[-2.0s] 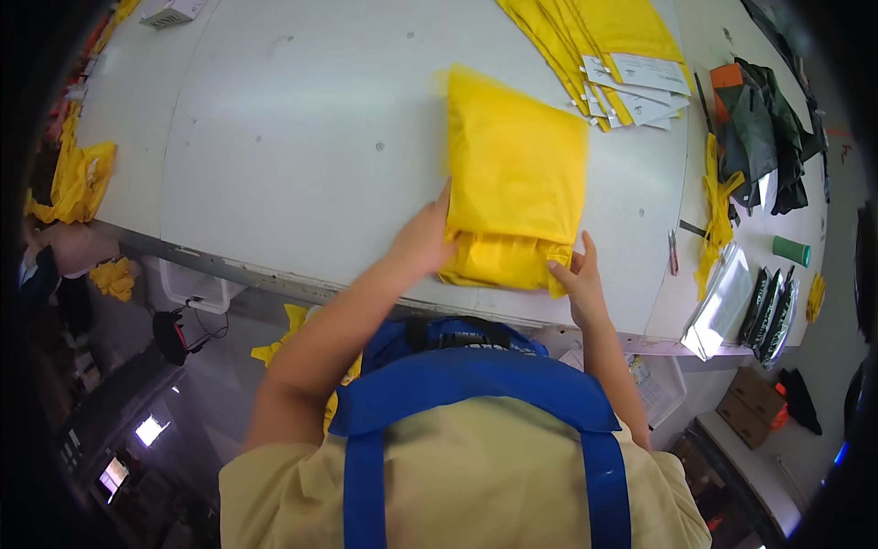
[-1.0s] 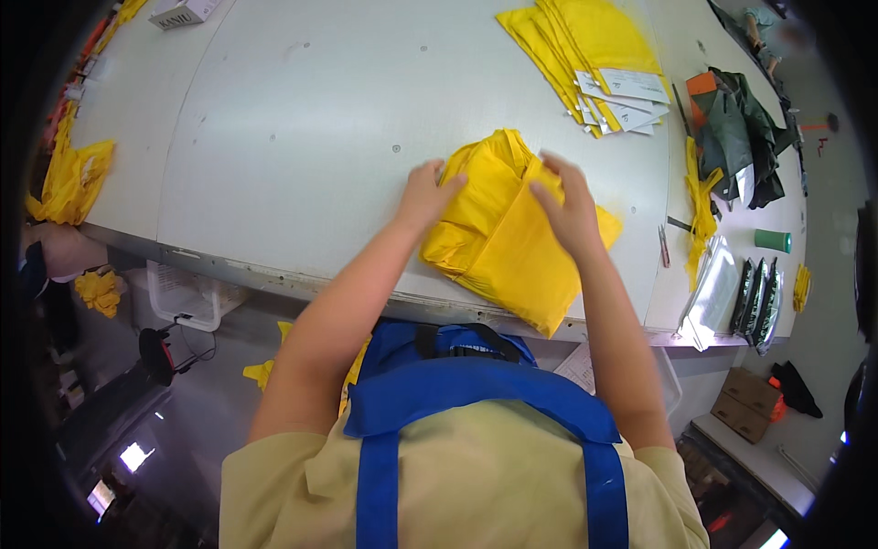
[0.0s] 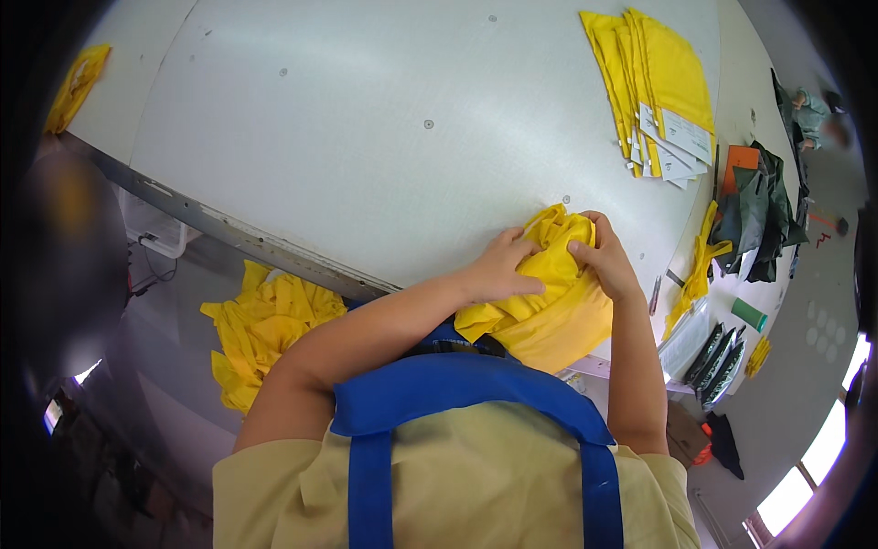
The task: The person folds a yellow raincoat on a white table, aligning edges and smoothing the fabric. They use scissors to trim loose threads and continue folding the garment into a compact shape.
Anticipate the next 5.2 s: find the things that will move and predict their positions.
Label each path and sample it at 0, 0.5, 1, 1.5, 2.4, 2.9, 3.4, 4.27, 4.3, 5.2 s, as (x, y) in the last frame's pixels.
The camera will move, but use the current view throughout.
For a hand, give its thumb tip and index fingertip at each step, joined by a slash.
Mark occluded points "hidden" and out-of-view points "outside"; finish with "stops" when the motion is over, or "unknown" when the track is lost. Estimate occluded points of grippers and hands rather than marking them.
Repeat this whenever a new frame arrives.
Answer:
left hand: (542, 288)/(536, 252) (553, 289)/(543, 252) (562, 239)/(556, 233) (558, 222)/(554, 227) (557, 252)/(557, 244) (553, 247)/(556, 242) (551, 274)/(550, 267) (527, 214)/(528, 205) (529, 214)/(530, 206) (545, 225)/(542, 224)
right hand: (569, 242)/(576, 219) (575, 246)/(571, 227) (584, 267)/(573, 236) (581, 264)/(580, 241) (588, 282)/(589, 251) (583, 265)/(584, 240) (584, 267)/(580, 256) (568, 279)/(564, 251) (566, 280)/(562, 252) (557, 228)/(570, 231)

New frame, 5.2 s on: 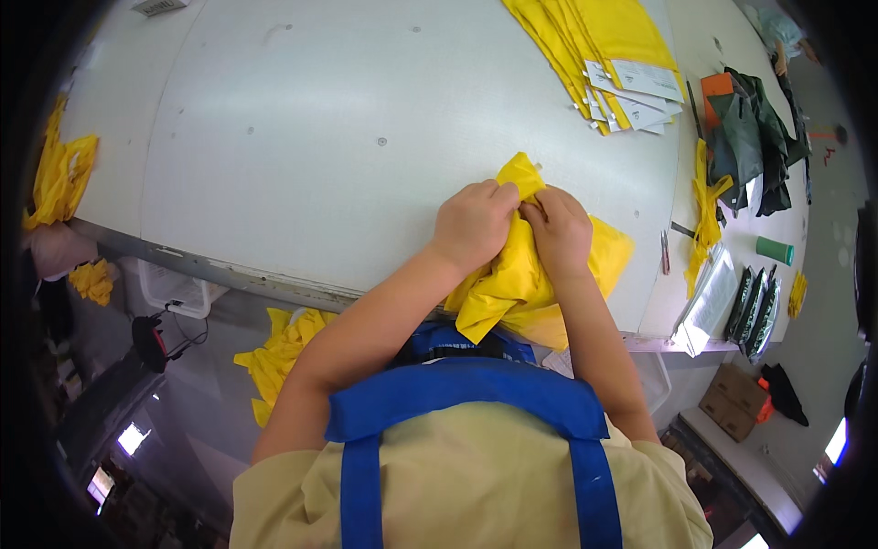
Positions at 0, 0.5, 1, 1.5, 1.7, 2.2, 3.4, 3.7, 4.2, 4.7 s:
yellow pouch with folded raincoat: (535, 261) (535, 262) (551, 244) (556, 239) (556, 232) (545, 229) (541, 219) (548, 227) stops
left hand: (509, 205)/(505, 205) (477, 232)/(479, 224) (494, 191)/(489, 186) (493, 258)/(489, 256) (485, 265)/(479, 263) (479, 266)/(471, 260) (487, 195)/(481, 190) (526, 226)/(527, 213) (501, 205)/(501, 198) (497, 202)/(496, 195)
right hand: (527, 205)/(539, 204) (525, 202)/(533, 179) (503, 286)/(509, 263) (510, 269)/(519, 238) (496, 268)/(492, 239) (480, 268)/(491, 235) (494, 251)/(521, 203) (497, 239)/(519, 201) (475, 287)/(483, 278) (484, 273)/(487, 267)

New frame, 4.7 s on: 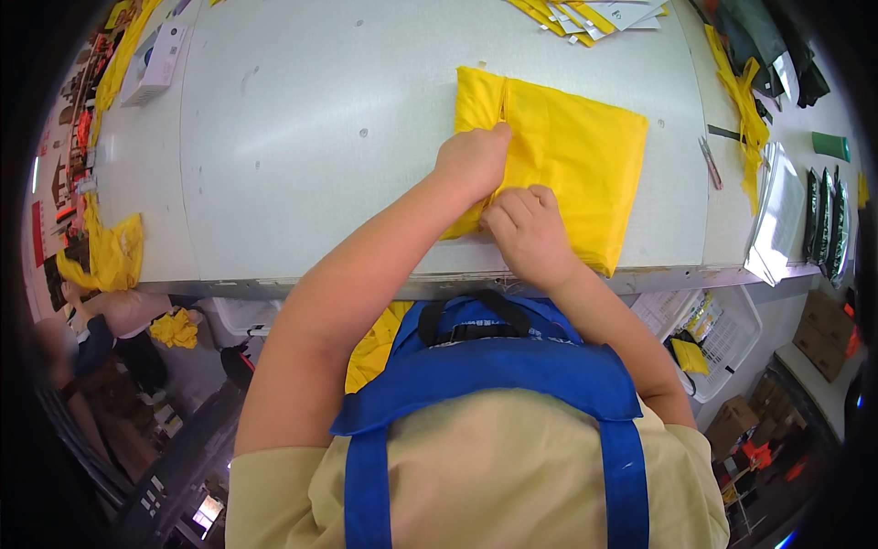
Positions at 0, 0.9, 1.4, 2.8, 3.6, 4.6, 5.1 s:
yellow hooded raincoat: hidden hidden hidden hidden (365, 366) (308, 402) (252, 173)
left hand: (493, 153)/(492, 146) (485, 236)/(475, 237) (532, 192)/(505, 133) (439, 313)/(448, 275) (398, 369)/(397, 372) (406, 360)/(388, 338) unknown
right hand: (493, 229)/(493, 222) (495, 125)/(502, 120) (535, 144)/(545, 115) (751, 391)/(744, 388) (439, 250)/(435, 237) (279, 459)/(257, 450) (590, 100)/(545, 63)

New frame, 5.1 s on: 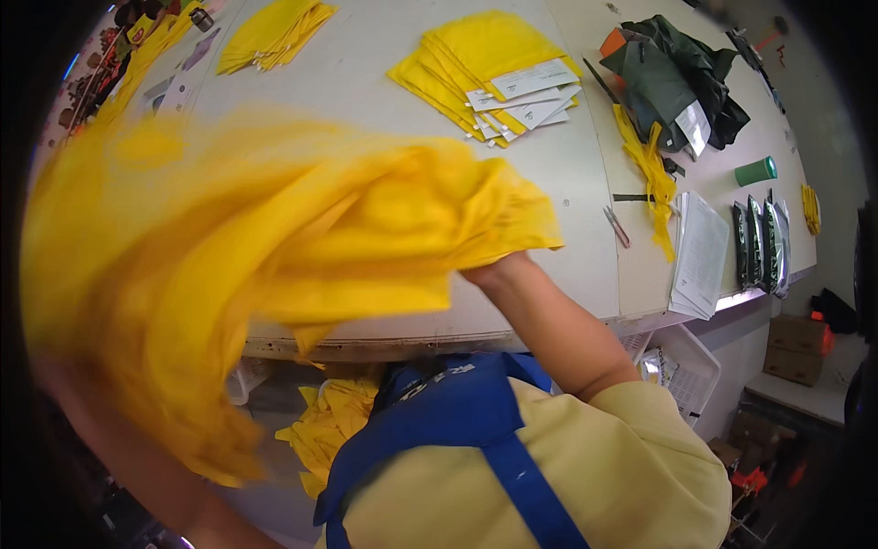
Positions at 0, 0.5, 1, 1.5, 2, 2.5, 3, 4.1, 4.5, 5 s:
yellow hooded raincoat: (261, 233) (395, 155) (395, 163) (395, 163) (395, 163) (395, 163) (395, 163) (395, 163) (395, 163) (390, 190)
yellow fabric strip with white label: (650, 172) (650, 172) (665, 175) (619, 188) (531, 170) (361, 227) (308, 294) (387, 344) (694, 76) (669, 71)
left hand: (115, 220)/(118, 167) (399, 245)/(401, 207) (361, 291)/(346, 257) (610, 193)/(601, 176) (272, 135)/(291, 131) (219, 299)/(234, 258) (260, 368)/(241, 283) (373, 381)/(362, 339) (381, 338)/(370, 310) (371, 289)/(356, 282)
right hand: (468, 195)/(444, 173) (603, 257)/(599, 248) (697, 200)/(698, 192) (627, 221)/(661, 160) (690, 158)/(675, 152) (426, 340)/(425, 244) (359, 308)/(326, 286) (379, 358)/(369, 316) (707, 68)/(714, 67) (465, 235)/(467, 188)

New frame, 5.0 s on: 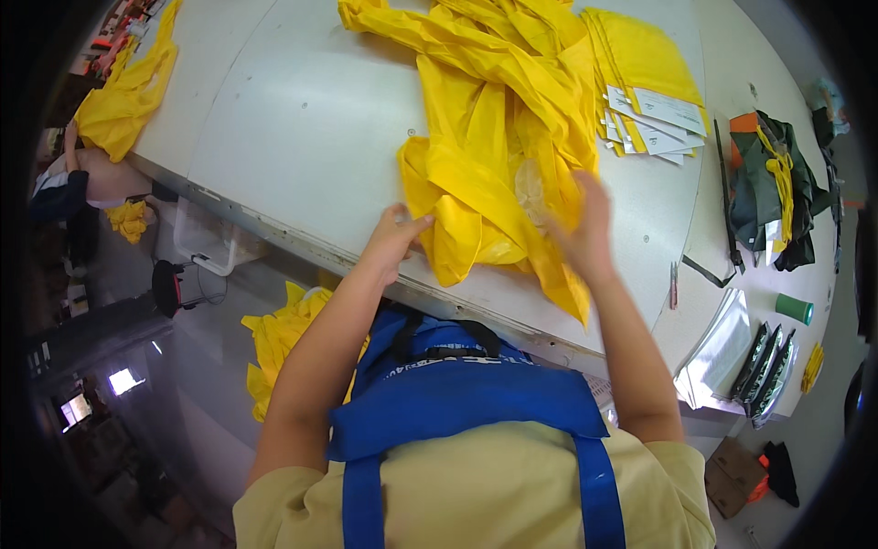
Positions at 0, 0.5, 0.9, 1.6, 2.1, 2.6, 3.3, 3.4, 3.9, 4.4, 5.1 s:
yellow hooded raincoat: (494, 130) (511, 117) (486, 122) (449, 101) (451, 129) (455, 125) (483, 152) (486, 154) (484, 152) (473, 162) (487, 164)
left hand: (424, 221)/(407, 205) (494, 286)/(494, 250) (413, 242)/(423, 230) (320, 176)/(359, 165) (394, 170)/(438, 151) (431, 176)/(438, 131) (367, 204)/(361, 177) (374, 210)/(375, 198) (390, 220)/(391, 215) (371, 192)/(365, 187) (425, 303)/(448, 268)
right hand: (549, 215)/(578, 173) (563, 187)/(561, 176) (512, 205)/(535, 161) (460, 209)/(458, 171) (483, 216)/(503, 181) (436, 285)/(478, 250) (581, 316)/(572, 317) (593, 312)/(584, 314) (411, 323)/(425, 300) (440, 333)/(448, 309) (587, 305)/(583, 294)

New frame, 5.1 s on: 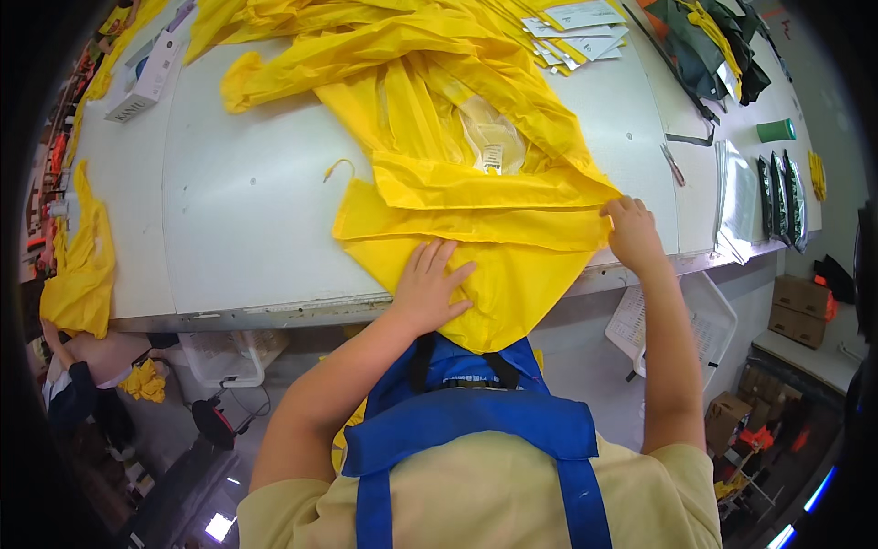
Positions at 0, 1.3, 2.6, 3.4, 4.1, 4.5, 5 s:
yellow hooded raincoat: (456, 144) (459, 151) (466, 147) (463, 153) (452, 133) (452, 126) (452, 123)
left hand: (469, 303)/(474, 259) (466, 286)/(466, 242) (476, 204)/(485, 172) (504, 273)/(522, 220) (484, 296)/(480, 286) (482, 252)/(474, 243) (479, 233)/(477, 218)
right hand: (614, 224)/(604, 216) (485, 195)/(472, 184) (492, 292)/(478, 261) (559, 327)/(552, 302) (504, 262)/(523, 256) (498, 284)/(495, 271) (503, 251)/(501, 231)

